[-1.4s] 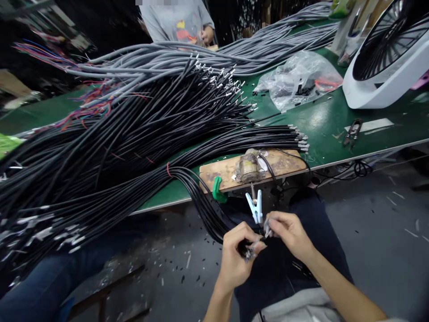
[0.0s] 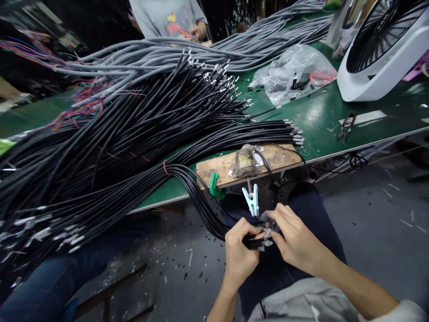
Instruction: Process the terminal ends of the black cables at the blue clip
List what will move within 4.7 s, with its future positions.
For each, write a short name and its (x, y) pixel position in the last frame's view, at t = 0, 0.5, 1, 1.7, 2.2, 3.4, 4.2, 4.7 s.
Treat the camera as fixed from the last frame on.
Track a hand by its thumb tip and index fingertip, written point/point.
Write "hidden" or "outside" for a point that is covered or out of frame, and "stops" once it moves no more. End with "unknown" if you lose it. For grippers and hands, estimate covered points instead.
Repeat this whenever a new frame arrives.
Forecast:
left hand: (261, 232)/(261, 241) (258, 226)/(258, 233) (258, 227)/(260, 231) (257, 227)/(260, 233) (258, 224)/(259, 227) (255, 226)/(259, 241) (255, 222)/(259, 233) (260, 233)/(259, 238)
right hand: (274, 228)/(263, 222) (265, 231)/(277, 216) (267, 227)/(271, 219) (266, 225)/(272, 208) (267, 221)/(270, 213) (269, 218)/(273, 202) (260, 216)/(255, 220) (258, 222)/(268, 240)

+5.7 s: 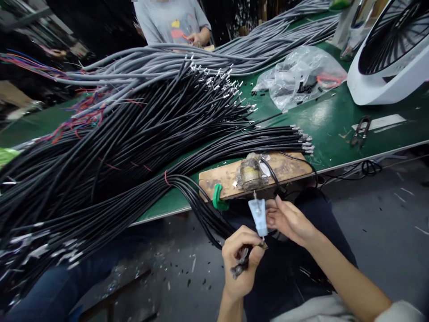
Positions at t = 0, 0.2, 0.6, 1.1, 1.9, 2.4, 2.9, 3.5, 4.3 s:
bunch of black cables: (205, 217) (206, 217) (206, 222) (206, 222) (203, 219) (204, 217) (205, 220) (204, 224) (207, 227)
left hand: (262, 247)/(263, 250) (266, 251)/(270, 254) (270, 259)/(266, 259) (259, 251)/(264, 264) (259, 259)/(255, 257) (265, 251)/(262, 252) (273, 256)/(266, 254) (267, 254)/(265, 252) (269, 247)/(269, 256)
right hand: (273, 199)/(264, 216) (284, 222)/(284, 228) (266, 252)/(266, 253) (267, 246)/(265, 242) (256, 204)/(254, 217) (279, 198)/(267, 209) (264, 250)/(265, 254) (272, 242)/(264, 245) (276, 238)/(278, 251)

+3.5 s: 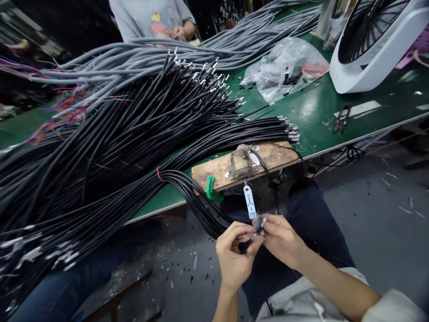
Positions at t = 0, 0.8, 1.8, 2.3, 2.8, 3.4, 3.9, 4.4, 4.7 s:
left hand: (261, 236)/(258, 234) (263, 230)/(262, 238) (254, 226)/(255, 237) (260, 231)/(260, 242) (261, 238)/(249, 248) (256, 229)/(250, 237) (264, 232)/(258, 234) (256, 230)/(259, 236) (260, 226)/(263, 237)
right hand: (263, 224)/(257, 227) (267, 220)/(270, 231) (259, 221)/(261, 227) (258, 226)/(261, 239) (255, 196)/(260, 209) (262, 183)/(251, 201) (256, 229)/(259, 231) (261, 220)/(259, 226) (263, 224)/(262, 205)

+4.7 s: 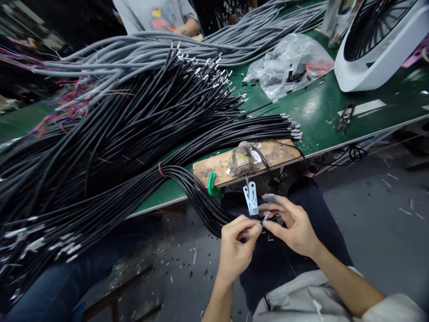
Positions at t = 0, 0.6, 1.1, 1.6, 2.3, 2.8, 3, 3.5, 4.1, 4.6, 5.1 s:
left hand: (260, 223)/(263, 234) (261, 219)/(261, 225) (254, 219)/(258, 237) (253, 219)/(256, 232) (263, 234)/(254, 241) (257, 222)/(247, 234) (258, 229)/(250, 239) (261, 228)/(256, 232) (252, 223)/(256, 243) (252, 220)/(255, 231) (259, 241)/(260, 248)
right hand: (264, 221)/(262, 202) (265, 213)/(265, 221) (265, 212)/(260, 208) (261, 221)/(266, 211) (256, 207)/(265, 216) (253, 182)/(245, 198) (268, 180)/(257, 193) (256, 219)/(255, 228) (261, 214)/(257, 214) (261, 223)/(263, 218) (265, 230)/(265, 248)

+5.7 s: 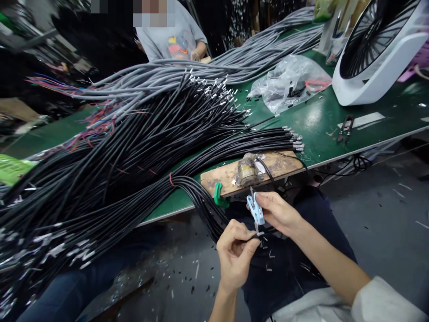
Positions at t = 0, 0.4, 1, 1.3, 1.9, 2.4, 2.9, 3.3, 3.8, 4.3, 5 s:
bunch of black cables: (207, 215) (208, 213) (208, 216) (216, 219) stops
bunch of black cables: (234, 143) (234, 143) (234, 143) (234, 143) (230, 143) (228, 123) (215, 158) (208, 243) (217, 240) (219, 235) (220, 229)
left hand: (257, 237)/(253, 243) (260, 232)/(259, 239) (260, 273)/(260, 267) (255, 267)/(262, 265) (221, 159)/(219, 146) (217, 136)/(213, 134) (305, 195)/(322, 186) (255, 302)/(260, 287) (251, 293)/(260, 293) (269, 276)/(272, 276) (274, 267)/(276, 264)
right hand: (254, 194)/(252, 209) (266, 189)/(253, 204) (287, 209)/(284, 212) (285, 224)/(281, 223) (300, 189)/(296, 187) (290, 167)/(287, 166) (244, 148)/(243, 137) (240, 146)/(242, 140) stops

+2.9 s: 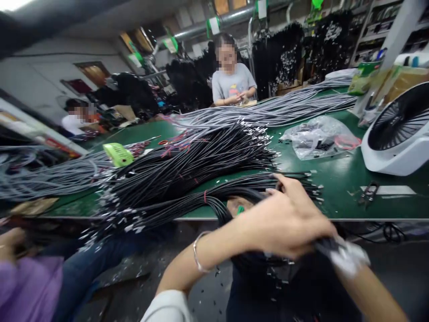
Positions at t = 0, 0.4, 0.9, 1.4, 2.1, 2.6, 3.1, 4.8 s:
bunch of black cables: (251, 195) (221, 257) (228, 258) (232, 253) (233, 249) (237, 252) (233, 247) (222, 245)
left hand: (307, 243)/(321, 241) outside outside (264, 317)/(268, 318) (271, 311)/(273, 309) (273, 312)/(276, 313) (256, 321)/(266, 307) (270, 299)/(272, 290)
right hand: (268, 185)/(269, 177) (265, 181)/(267, 177) (263, 182)/(267, 176) (263, 182)/(267, 177) (263, 181)/(265, 176) (263, 182)/(265, 176) (263, 183)/(266, 177) (301, 255)/(300, 255)

